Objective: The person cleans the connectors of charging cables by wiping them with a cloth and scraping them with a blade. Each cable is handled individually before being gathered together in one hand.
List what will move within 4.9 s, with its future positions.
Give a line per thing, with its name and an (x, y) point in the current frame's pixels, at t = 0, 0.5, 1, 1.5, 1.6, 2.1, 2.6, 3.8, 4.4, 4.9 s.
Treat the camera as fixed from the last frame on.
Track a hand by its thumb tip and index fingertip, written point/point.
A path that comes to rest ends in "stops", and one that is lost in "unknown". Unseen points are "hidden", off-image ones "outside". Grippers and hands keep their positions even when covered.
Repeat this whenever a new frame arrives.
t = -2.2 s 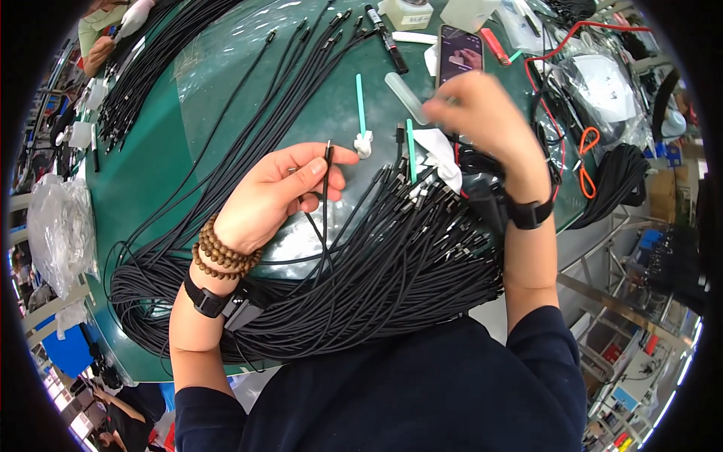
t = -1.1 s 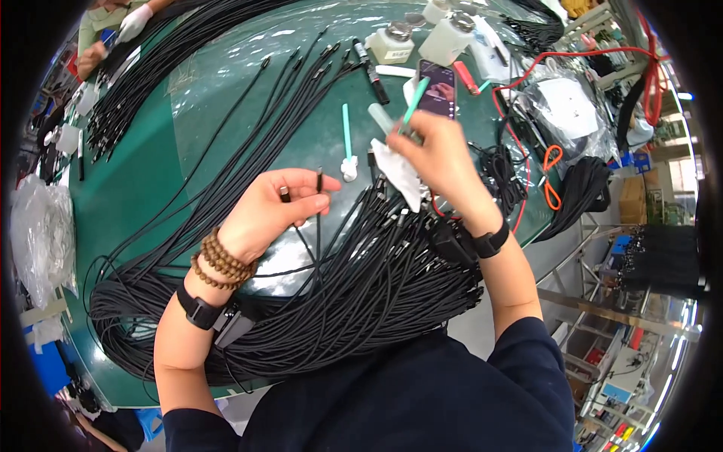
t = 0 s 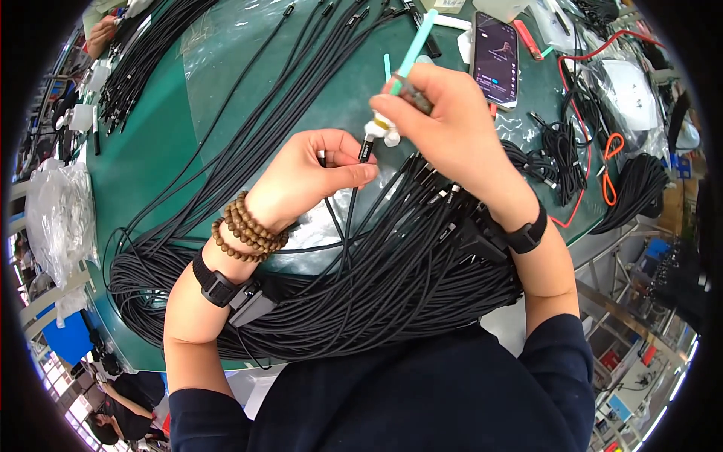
teal swab stick with yellow-banded cloth tip: (402, 73) (380, 100) (381, 92) (397, 87) (405, 80) (417, 71) (416, 69) (407, 84) (406, 94) (397, 92)
small blade with dark wrapped handle: (415, 98) (392, 122) (399, 111) (406, 101) (416, 99) (428, 93) (429, 87) (423, 106) (410, 126) (399, 146)
single black charging cable: (334, 220) (332, 218) (335, 220) (336, 221) (336, 221) (338, 219) (339, 220) (365, 208) (363, 205) (359, 207)
left hand: (371, 177)/(363, 170) (370, 175)/(364, 171) (370, 176)/(377, 165) (370, 176)/(375, 169) (371, 176)/(375, 169) (368, 167)/(377, 159) (370, 172)/(375, 161) (371, 179)/(373, 167) (370, 170)/(374, 163) (366, 177)/(365, 163)
right hand: (381, 105)/(396, 106) (372, 121)/(384, 125) (372, 112)/(378, 112) (379, 112)/(391, 114) (386, 113)/(396, 116) (389, 105)/(395, 106) (383, 100)/(389, 104) (382, 116)/(389, 118) (415, 108)/(430, 110) (385, 149)/(391, 141)

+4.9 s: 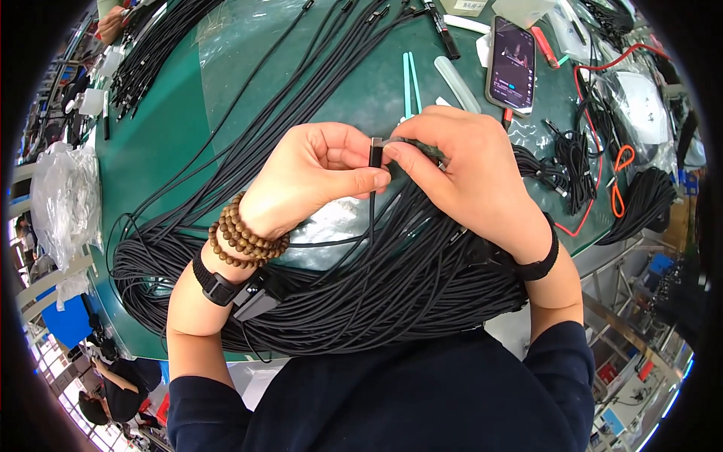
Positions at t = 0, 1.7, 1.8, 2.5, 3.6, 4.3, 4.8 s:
teal swab stick with yellow-banded cloth tip: (417, 93) (418, 84) (402, 97) (429, 79) stops
small blade with dark wrapped handle: (416, 147) (434, 113) (422, 130) (444, 106) (443, 104) (425, 128) (424, 132)
single black charging cable: (372, 206) (382, 202) (382, 202) (378, 205) (374, 204) (375, 190) (371, 192)
left hand: (381, 177)/(381, 162) (390, 171)/(393, 159) (390, 171)/(393, 160) (391, 179)/(392, 167) (393, 178)/(388, 171) (382, 157)/(383, 144) (380, 159)/(382, 144)
right hand: (403, 149)/(408, 142) (403, 115)/(403, 105) (398, 119)/(397, 108) (420, 113)/(428, 111) (419, 103)/(433, 101) (410, 130)/(413, 122) (406, 136)/(409, 129)

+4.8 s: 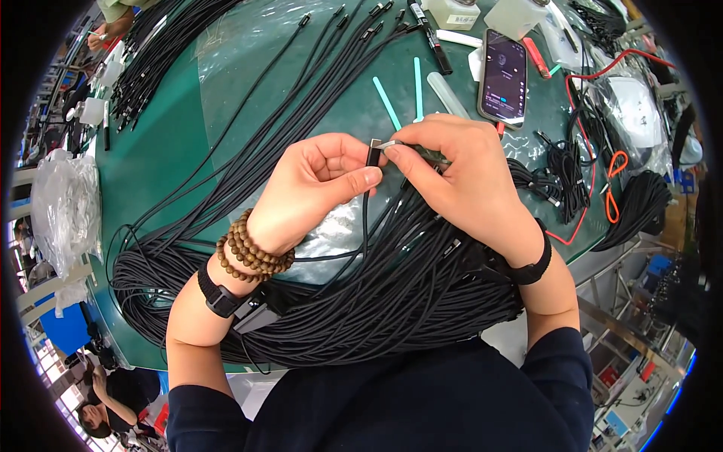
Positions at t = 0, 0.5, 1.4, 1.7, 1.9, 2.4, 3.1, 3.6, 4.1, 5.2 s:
small blade with dark wrapped handle: (416, 149) (419, 154) (441, 120) (439, 121) (438, 116) (536, 205) hidden hidden (452, 129) (452, 129)
single black charging cable: (365, 210) (365, 210) (375, 214) (364, 221) (361, 223) (320, 273) hidden hidden hidden hidden
bunch of black charging cables: (285, 120) (285, 120) (285, 120) (285, 120) (285, 120) (267, 144) (337, 90) (269, 96) (358, 222) (392, 229)
left hand: (374, 177)/(376, 162) (373, 178)/(378, 166) (382, 187)/(384, 169) (382, 192)/(382, 178) (384, 192)/(381, 178) (215, 144)/(205, 137) (302, 139)/(283, 122) (277, 106)/(275, 107) (353, 282)/(355, 310) (409, 232)/(403, 236)
right hand: (399, 154)/(402, 147) (398, 156)/(399, 148) (401, 117)/(402, 132) (400, 122)/(401, 137) (397, 126)/(397, 133) (523, 236)/(523, 230) (334, 148)/(338, 139) (301, 133)/(304, 149) (326, 86)/(306, 109) (344, 159)/(352, 108)

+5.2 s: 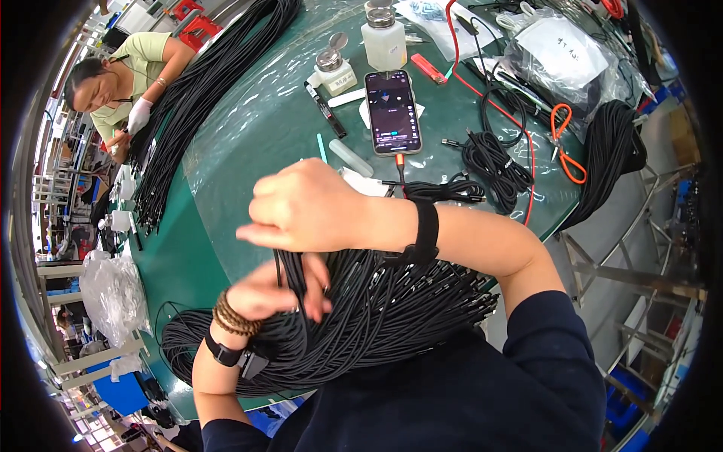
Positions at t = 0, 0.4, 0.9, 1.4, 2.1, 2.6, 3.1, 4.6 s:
bunch of black charging cables: (290, 271) (208, 267) (274, 260) (271, 254) (276, 246) stops
left hand: (292, 271)/(318, 274) (215, 288)/(247, 303) (271, 256)/(294, 274) (286, 222)/(301, 228) (290, 242)/(326, 245) (302, 240)/(330, 244) (313, 233)/(333, 238) (293, 239)/(322, 238)
right hand: (253, 238)/(255, 206) (231, 237)/(233, 255) (242, 195)/(233, 193) (244, 198)/(250, 187) (277, 213)/(278, 208) (260, 159)/(244, 178) (258, 208)/(257, 194) (255, 161)/(253, 180)

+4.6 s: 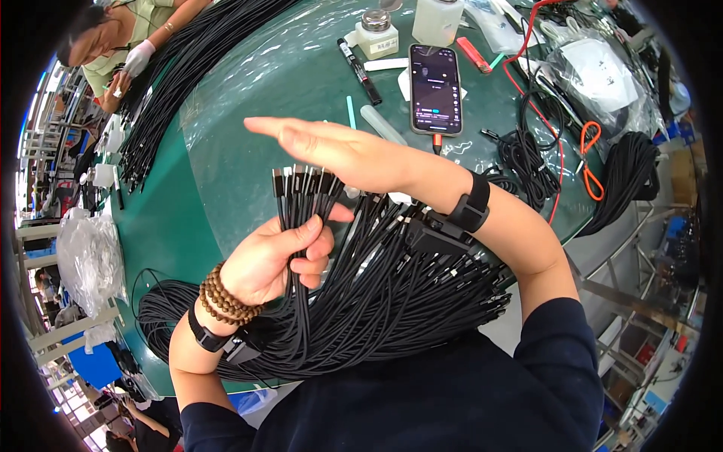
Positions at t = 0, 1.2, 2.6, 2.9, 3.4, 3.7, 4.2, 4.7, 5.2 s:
small blade with dark wrapped handle: hidden (340, 156) (340, 156) (340, 156) (340, 156) (340, 156) (340, 156) (341, 120) (334, 110)
bunch of black charging cables: (302, 220) (307, 245) (296, 204) (307, 230) (306, 227) (293, 203) (284, 202) stops
left hand: (316, 213)/(346, 215) (317, 281)/(361, 269) (317, 200)/(347, 208) (315, 221)/(329, 192) (319, 217)/(330, 193) (306, 184)/(325, 173) (311, 193)/(317, 177) (307, 191)/(313, 171) (309, 191)/(314, 171)
right hand: (285, 111)/(271, 136) (277, 179)/(303, 206) (298, 144)/(260, 127) (316, 220)/(267, 213) (300, 222)/(254, 205) (289, 154)/(275, 146) (332, 137)/(336, 135) (322, 138)/(324, 136) (315, 132)/(316, 132)

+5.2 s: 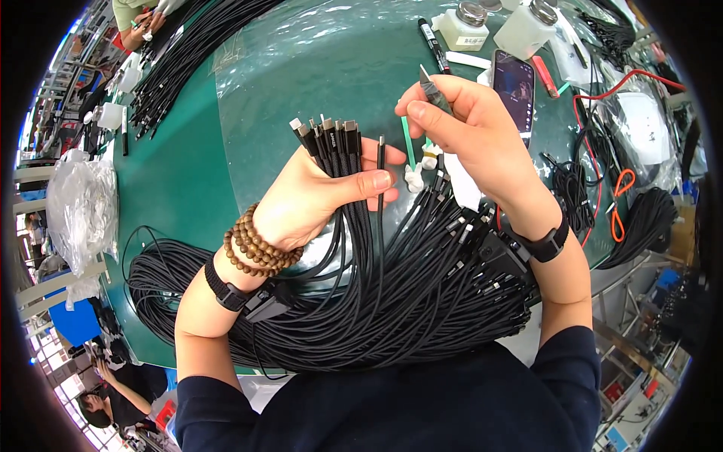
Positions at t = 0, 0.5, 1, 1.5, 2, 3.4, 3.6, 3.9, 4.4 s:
teal swab stick with white cloth tip: (409, 145) (409, 145) (396, 142) (396, 99) (413, 89) (419, 88) (402, 110) stops
small blade with dark wrapped handle: (435, 95) (451, 103) (404, 158) (410, 123) (422, 109) (426, 104) (424, 103) (436, 102) (424, 100)
single black charging cable: (381, 192) (416, 190) hidden hidden hidden hidden hidden hidden hidden
single black charging cable: hidden (369, 192) (371, 189) (378, 197) (381, 196) (383, 195) (384, 193) hidden hidden
left hand: (389, 177)/(388, 154) (379, 171)/(385, 146) (376, 161)/(379, 147) (395, 168)/(383, 162) (394, 176)/(386, 165) (392, 174)/(391, 166) (389, 170)/(389, 159) (384, 157)/(386, 143) (390, 169)/(388, 155)
right hand: (408, 112)/(404, 112) (413, 130)/(414, 125) (414, 156)/(427, 152) (390, 122)/(396, 116) (405, 118)/(411, 116) (411, 120)/(419, 117) (398, 127)/(405, 126) (412, 131)/(413, 130) (395, 108)/(396, 127)

